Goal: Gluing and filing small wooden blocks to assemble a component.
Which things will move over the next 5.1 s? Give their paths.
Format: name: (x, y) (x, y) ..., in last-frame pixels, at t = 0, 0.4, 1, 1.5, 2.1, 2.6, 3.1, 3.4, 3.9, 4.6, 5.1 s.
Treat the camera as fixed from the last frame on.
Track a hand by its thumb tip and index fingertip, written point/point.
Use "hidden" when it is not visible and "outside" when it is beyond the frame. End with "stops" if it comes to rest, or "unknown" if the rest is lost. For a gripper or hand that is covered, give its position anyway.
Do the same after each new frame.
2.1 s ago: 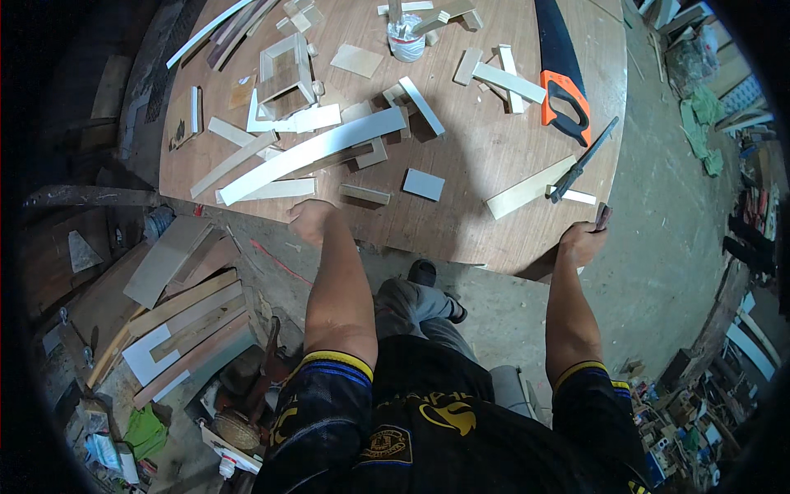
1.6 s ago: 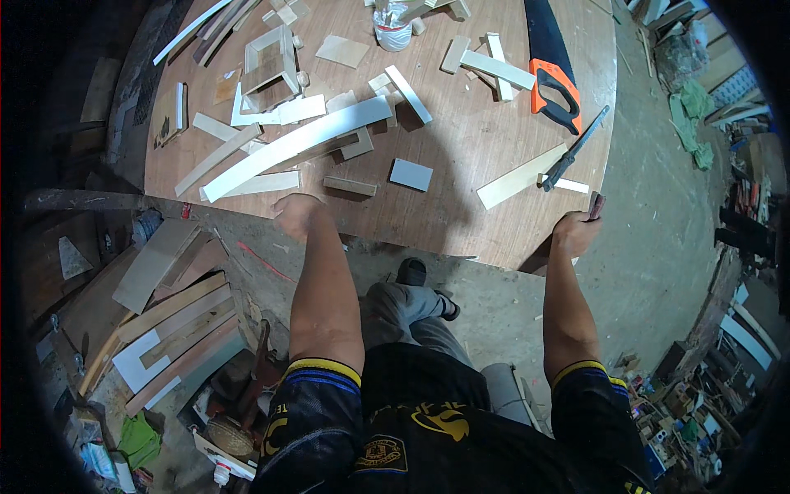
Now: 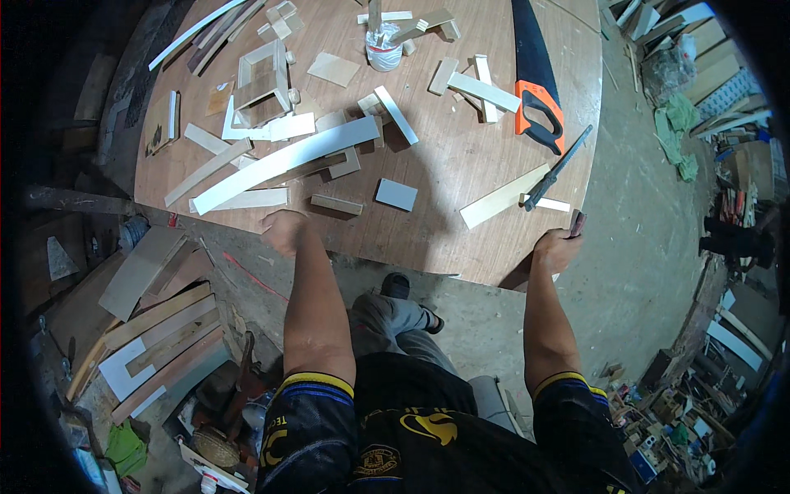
dark red sanding block: (576, 225) (577, 224) (576, 223) (574, 222) (570, 226) (568, 232) (567, 236) (566, 235) (568, 231) (570, 217) (545, 277)
short wooden block with white face: (336, 204) (336, 204) (336, 204) (336, 204) (335, 196) (380, 115) (381, 109) (383, 110) (383, 117) (383, 238) (389, 251)
left hand: (262, 222)/(274, 234) (261, 223)/(273, 235) (262, 223)/(274, 233) (261, 219)/(274, 228) (354, 199)/(336, 214) (395, 137)/(389, 152) (394, 132)/(383, 145) (396, 134)/(382, 145) (388, 143)/(374, 154) (378, 251)/(373, 246) (388, 257)/(381, 250)
right hand: (569, 231)/(575, 237) (569, 231)/(576, 236) (569, 230)/(576, 235) (568, 229)/(575, 233) (565, 232)/(570, 237) (559, 236)/(566, 242) (558, 241)/(565, 244) (557, 241)/(564, 244) (562, 235)/(564, 239) (563, 223)/(566, 227) (533, 277)/(547, 264)

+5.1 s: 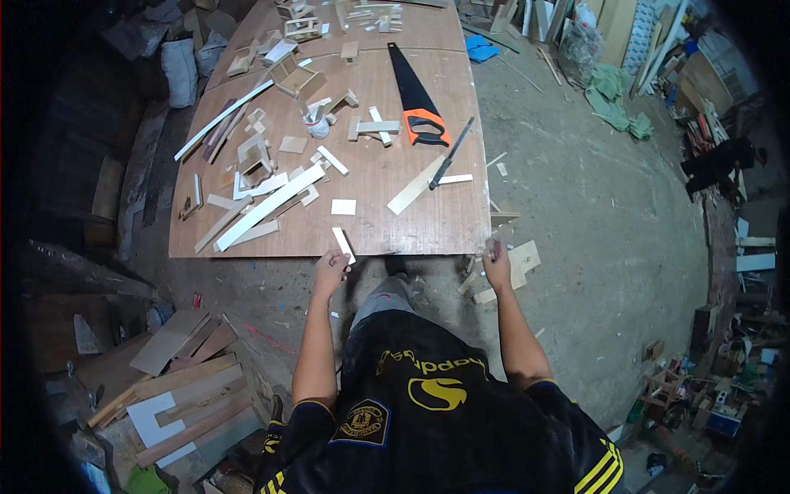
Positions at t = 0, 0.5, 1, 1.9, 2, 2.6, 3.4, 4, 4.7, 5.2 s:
dark red sanding block: (495, 249) (454, 191) (459, 205) (375, 163) (373, 163) (366, 158) (359, 162) (362, 167) (358, 167) (356, 167)
short wooden block with white face: (343, 245) (361, 212) (382, 180) (319, 245) stops
white-faced wooden strip: (453, 179) (448, 186) (425, 184) (340, 160) (340, 161) (337, 160) (333, 162) stops
left hand: (349, 255)/(346, 256) (362, 216)/(363, 218) (384, 183)/(385, 185) (323, 243)/(322, 249) (321, 247)/(320, 253) stops
right hand: (483, 253)/(494, 239) (463, 194)/(462, 185) (434, 222)/(440, 219) (354, 179)/(360, 182) (352, 178)/(359, 181) (353, 175)/(359, 172) (348, 174)/(362, 173) (353, 178)/(364, 173) (350, 176)/(358, 169) (351, 174)/(358, 168)

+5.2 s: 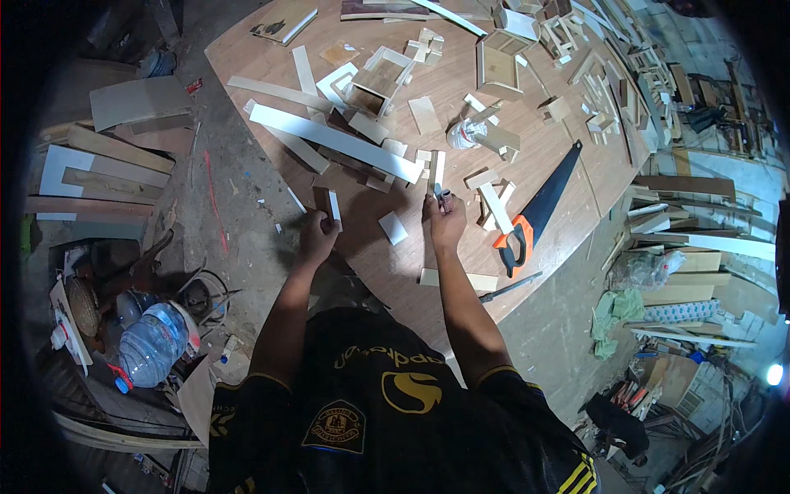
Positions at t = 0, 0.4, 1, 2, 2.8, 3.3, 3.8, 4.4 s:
dark red sanding block: (442, 199) (442, 198) (458, 202) (509, 410) (404, 381) (383, 281) (415, 262) (422, 263)
white-faced wooden strip: (437, 173) (436, 172) (449, 171) (464, 371) (357, 388) (263, 229) (396, 175) (396, 251)
left hand: (339, 221)/(328, 219) (339, 222)/(328, 219) (339, 220)/(328, 219) (452, 378)/(474, 370) (383, 374)/(385, 375) (277, 199)/(288, 204) (362, 172)/(364, 183) (397, 270)/(408, 252)
right hand: (433, 199)/(442, 201) (434, 199)/(442, 198) (443, 198)/(447, 198) (485, 391)/(477, 395) (395, 383)/(403, 369) (386, 288)/(385, 282) (415, 269)/(407, 264) (465, 289)/(478, 295)

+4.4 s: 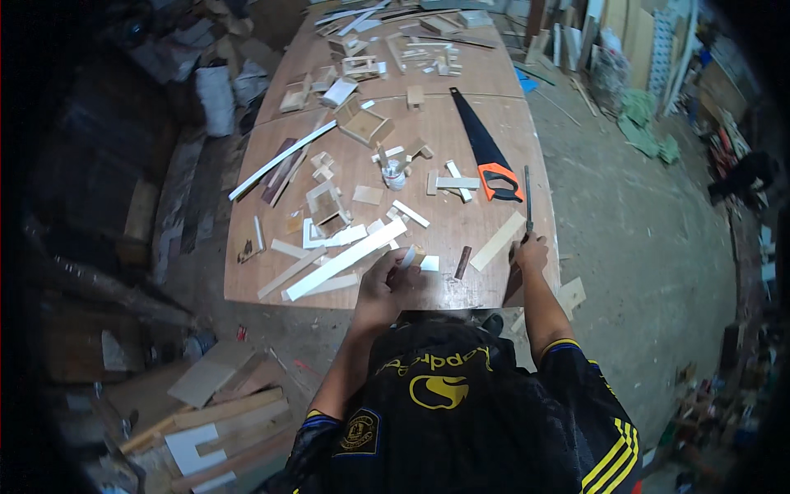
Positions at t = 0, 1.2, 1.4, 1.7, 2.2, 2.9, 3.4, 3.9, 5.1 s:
long metal file: (528, 204) (689, 282) (689, 277) (683, 267) (674, 268) (671, 269) (660, 273) (653, 261) (618, 222)
white-faced wooden strip: (407, 261) (660, 277) (658, 273) (649, 256) (636, 251) (636, 268) (629, 259) (615, 244) (590, 219)
left hand: (417, 267)/(416, 255) (656, 281)/(662, 269) (655, 278)/(659, 265) (646, 262)/(647, 251) (634, 255)/(634, 245) (634, 268)/(633, 258) (626, 265)/(624, 255) (614, 252)/(612, 243) (589, 223)/(584, 217)
right hand: (517, 244)/(529, 237) (658, 343)/(662, 327) (659, 339)/(661, 322) (650, 328)/(661, 302) (645, 317)/(652, 288) (641, 317)/(649, 289) (638, 307)/(643, 282) (635, 294)/(639, 271) (605, 260)/(609, 239)

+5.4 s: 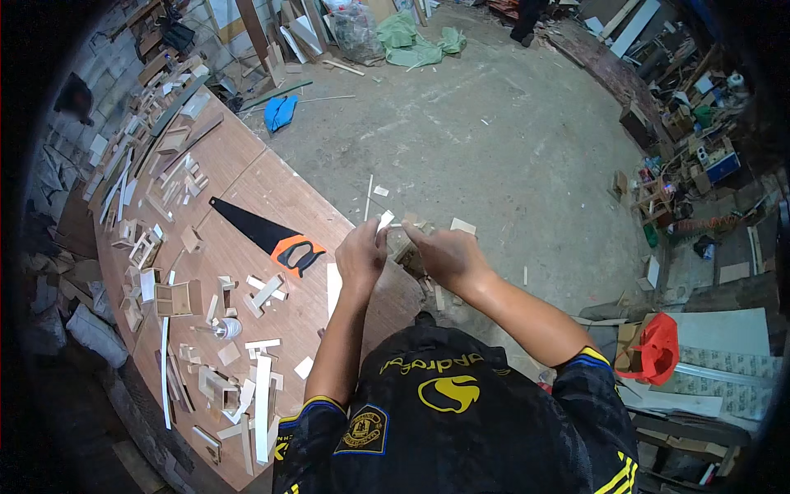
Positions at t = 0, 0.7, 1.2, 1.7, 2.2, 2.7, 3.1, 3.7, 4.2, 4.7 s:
long metal file: (397, 224) (411, 211) (427, 205) (432, 204) (434, 191) (424, 208) (444, 221) (464, 249) (423, 296) (412, 370)
white-faced wooden strip: (384, 222) (396, 220) (409, 214) (413, 209) (420, 199) (407, 220) (422, 231) (432, 246) (427, 312) (408, 372)
left hand: (390, 229)/(381, 225) (400, 225)/(393, 216) (412, 220)/(404, 214) (415, 215)/(405, 211) (422, 207)/(413, 204) (416, 222)/(402, 216) (434, 234)/(416, 228) (435, 253)/(419, 247) (423, 320)/(408, 311) (413, 378)/(398, 370)
right hand: (426, 246)/(409, 221) (445, 241)/(434, 226) (465, 234)/(445, 213) (463, 228)/(448, 214) (465, 218)/(443, 198) (477, 247)/(459, 225) (497, 260)/(478, 238) (510, 284)/(495, 260) (480, 335)/(461, 319) (470, 395)/(448, 385)

